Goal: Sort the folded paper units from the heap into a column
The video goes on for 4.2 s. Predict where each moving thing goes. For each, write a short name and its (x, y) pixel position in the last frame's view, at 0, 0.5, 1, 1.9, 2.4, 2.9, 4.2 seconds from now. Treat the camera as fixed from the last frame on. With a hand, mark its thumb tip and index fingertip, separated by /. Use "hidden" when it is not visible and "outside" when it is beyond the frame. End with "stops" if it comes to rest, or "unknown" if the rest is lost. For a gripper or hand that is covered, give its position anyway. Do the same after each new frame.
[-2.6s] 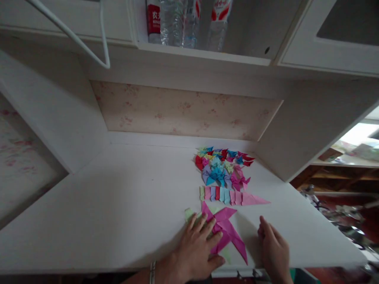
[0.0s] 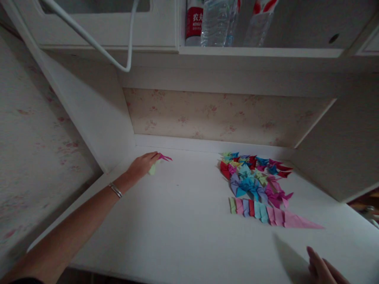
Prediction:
magenta and green paper pinwheels: (159, 160) (151, 156) stops
stack of folded paper units: (265, 213) (265, 213) (265, 213) (254, 219) (238, 220) (208, 207) (176, 194)
left hand: (154, 161)/(163, 156) (150, 163)/(156, 160) (167, 167)/(168, 163) (236, 213)/(242, 204) (226, 217)/(234, 213) (201, 204)/(205, 199) (167, 179)/(168, 180)

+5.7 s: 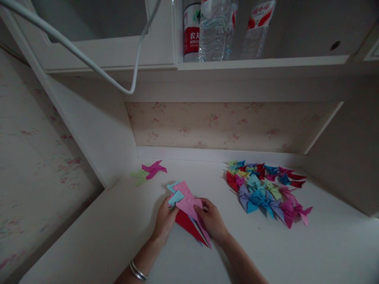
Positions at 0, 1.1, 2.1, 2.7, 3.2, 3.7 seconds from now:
stack of folded paper units: (187, 207) (162, 176) (154, 171) (149, 173) stops
left hand: (182, 202)/(180, 197) (143, 183)/(139, 174) (145, 189)/(148, 185) (151, 192)/(153, 187) (151, 193)/(153, 187) (201, 203)/(204, 194)
right hand: (196, 206)/(194, 201) (180, 177)/(181, 177) (171, 160)/(172, 159) (161, 181)/(163, 180) unknown

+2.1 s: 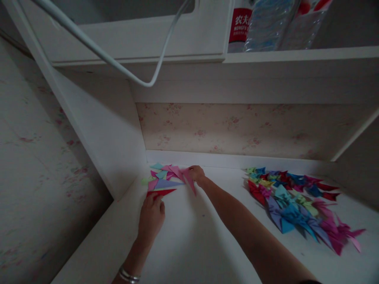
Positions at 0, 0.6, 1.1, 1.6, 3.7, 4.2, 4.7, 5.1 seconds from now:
heap of colorful paper cranes: (295, 204) (295, 204) (295, 204) (295, 204) (302, 195) (293, 184) stops
left hand: (161, 202)/(163, 197) (167, 205)/(168, 198) (167, 206)/(168, 198) (232, 223)/(233, 211) (219, 244)/(219, 231) (220, 244)/(219, 230) (220, 243)/(217, 229) (218, 241)/(218, 229)
right hand: (186, 167)/(187, 166) (186, 197)/(186, 195) unknown

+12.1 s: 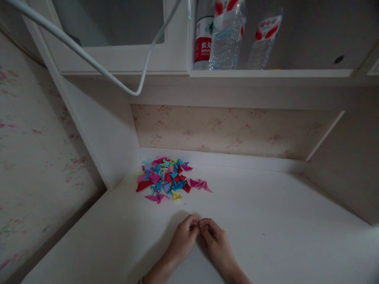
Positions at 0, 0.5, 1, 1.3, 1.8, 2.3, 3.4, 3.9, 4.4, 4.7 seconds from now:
magenta paper crane: (158, 198) (158, 198) (160, 198) (160, 198) (187, 198) (198, 209) (200, 211) (200, 212) (200, 212) (198, 209)
left hand: (198, 226)/(203, 226) (198, 228)/(202, 227) (161, 196)/(156, 191) (158, 199)/(157, 196) (185, 202)/(185, 196) (197, 215)/(197, 209) (198, 217)/(198, 211) (197, 217)/(198, 212) (199, 218)/(198, 211) (197, 216)/(196, 209)
right hand: (202, 224)/(197, 227) (200, 224)/(196, 228) (198, 228)/(195, 232) (197, 230)/(194, 233) (204, 207)/(200, 208) (205, 207)/(199, 207) (203, 210)/(199, 211) (203, 209)/(200, 214) (207, 208)/(202, 207) (201, 214)/(198, 215)

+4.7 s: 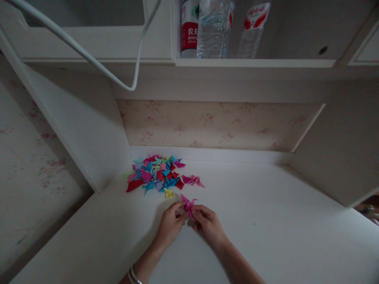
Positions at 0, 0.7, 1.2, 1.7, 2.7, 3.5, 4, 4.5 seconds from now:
magenta paper crane: (189, 206) (191, 206) (194, 206) (194, 207) (193, 205) (191, 205) (191, 208) (222, 171)
left hand: (190, 212)/(188, 205) (185, 204)/(186, 201) (185, 204)/(186, 201) (184, 204)/(183, 201) (183, 203)/(184, 203) (192, 210)/(190, 203) (189, 207)/(193, 208) (192, 210)/(192, 212)
right hand: (193, 210)/(190, 211) (196, 211)/(193, 209) (198, 209)/(197, 203) (199, 212)/(199, 201) (201, 204)/(201, 201) (194, 212)/(193, 198) (196, 209)/(193, 211) (224, 172)/(222, 175)

